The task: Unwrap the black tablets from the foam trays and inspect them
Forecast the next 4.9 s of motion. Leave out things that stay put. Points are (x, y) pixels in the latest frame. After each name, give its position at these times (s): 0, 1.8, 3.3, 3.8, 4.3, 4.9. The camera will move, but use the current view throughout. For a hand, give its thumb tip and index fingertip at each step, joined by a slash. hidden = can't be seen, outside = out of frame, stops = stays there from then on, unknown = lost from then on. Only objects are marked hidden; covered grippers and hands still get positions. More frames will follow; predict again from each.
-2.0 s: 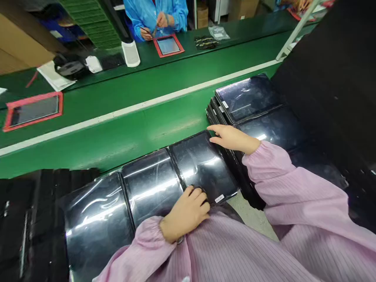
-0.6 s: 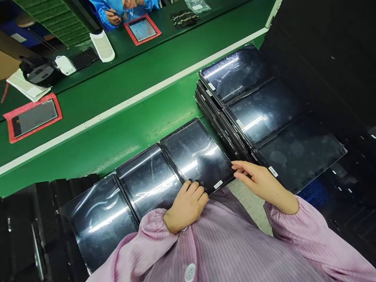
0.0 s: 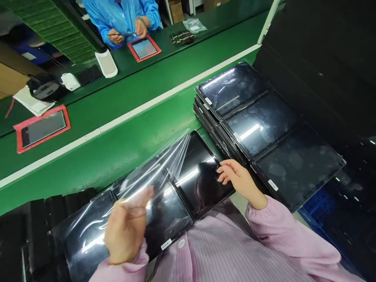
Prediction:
black tablet: (200, 174) hidden (97, 252) (113, 226) (122, 239) (115, 262)
black tablet: (156, 215) hidden (130, 229) (138, 216) (149, 232) (138, 257)
black tablet: (85, 239) outside hidden outside outside outside
left hand: (125, 200)/(132, 209) outside outside outside/(82, 239) outside/(98, 253) outside/(71, 281)

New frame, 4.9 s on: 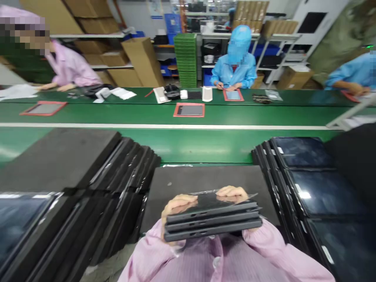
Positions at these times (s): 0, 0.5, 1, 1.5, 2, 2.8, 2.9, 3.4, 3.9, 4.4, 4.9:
black tablet: (211, 211) (199, 184) (227, 208) (219, 204) (218, 202) (219, 204) (219, 204) (219, 205) (220, 207) (221, 209) (223, 205)
black tablet: (213, 222) (199, 192) (223, 210) (215, 205) (214, 203) (215, 204) (215, 204) (215, 205) (215, 208) (216, 209) (219, 206)
black tablet: (214, 231) (200, 200) (217, 212) (210, 205) (210, 204) (210, 205) (210, 205) (210, 206) (210, 209) (211, 210) (214, 206)
left hand: (184, 240)/(187, 203) (185, 185)/(183, 188) unknown
right hand: (235, 202)/(228, 198) (221, 205)/(219, 189) (216, 195)/(215, 179) (210, 159)/(208, 154) (211, 162)/(207, 156) (211, 173)/(207, 154) (211, 174)/(208, 154) (207, 161)/(208, 156) (208, 165)/(207, 156) (209, 171)/(208, 153) (216, 188)/(217, 166)

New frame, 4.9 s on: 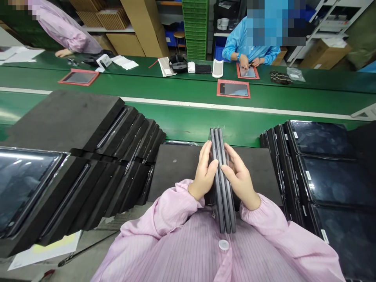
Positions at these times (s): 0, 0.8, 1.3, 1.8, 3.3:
black tablet: (227, 180) (228, 197) (228, 168) (227, 143) (243, 219)
black tablet: (222, 180) (221, 196) (221, 168) (221, 143) (235, 218)
black tablet: (217, 180) (215, 196) (215, 167) (215, 143) (227, 217)
left hand: (215, 159)/(212, 141) (212, 138)/(228, 130) (210, 116)/(221, 123) (207, 125)/(210, 116) (223, 140)/(225, 118)
right hand: (221, 163)/(223, 142) (224, 148)/(224, 131) (222, 128)/(220, 119) (228, 130)/(230, 118) (244, 147)/(235, 126)

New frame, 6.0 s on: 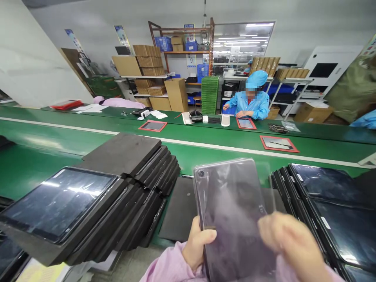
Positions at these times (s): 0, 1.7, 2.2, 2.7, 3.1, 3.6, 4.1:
black tablet: (232, 219) (280, 218) stops
black tablet: hidden (236, 207) (227, 211) (252, 204) (232, 204) (240, 229) hidden
black tablet: hidden hidden hidden (164, 196) (170, 203) (213, 199) (223, 202)
clear plastic film: hidden hidden (224, 208) (162, 190) (168, 200) (214, 199) hidden
left hand: (214, 235)/(214, 218) (216, 226)/(215, 213) (210, 214)/(210, 209) (160, 203)/(159, 199) (160, 216)/(159, 207) (204, 217)/(205, 212) (206, 218)/(205, 213)

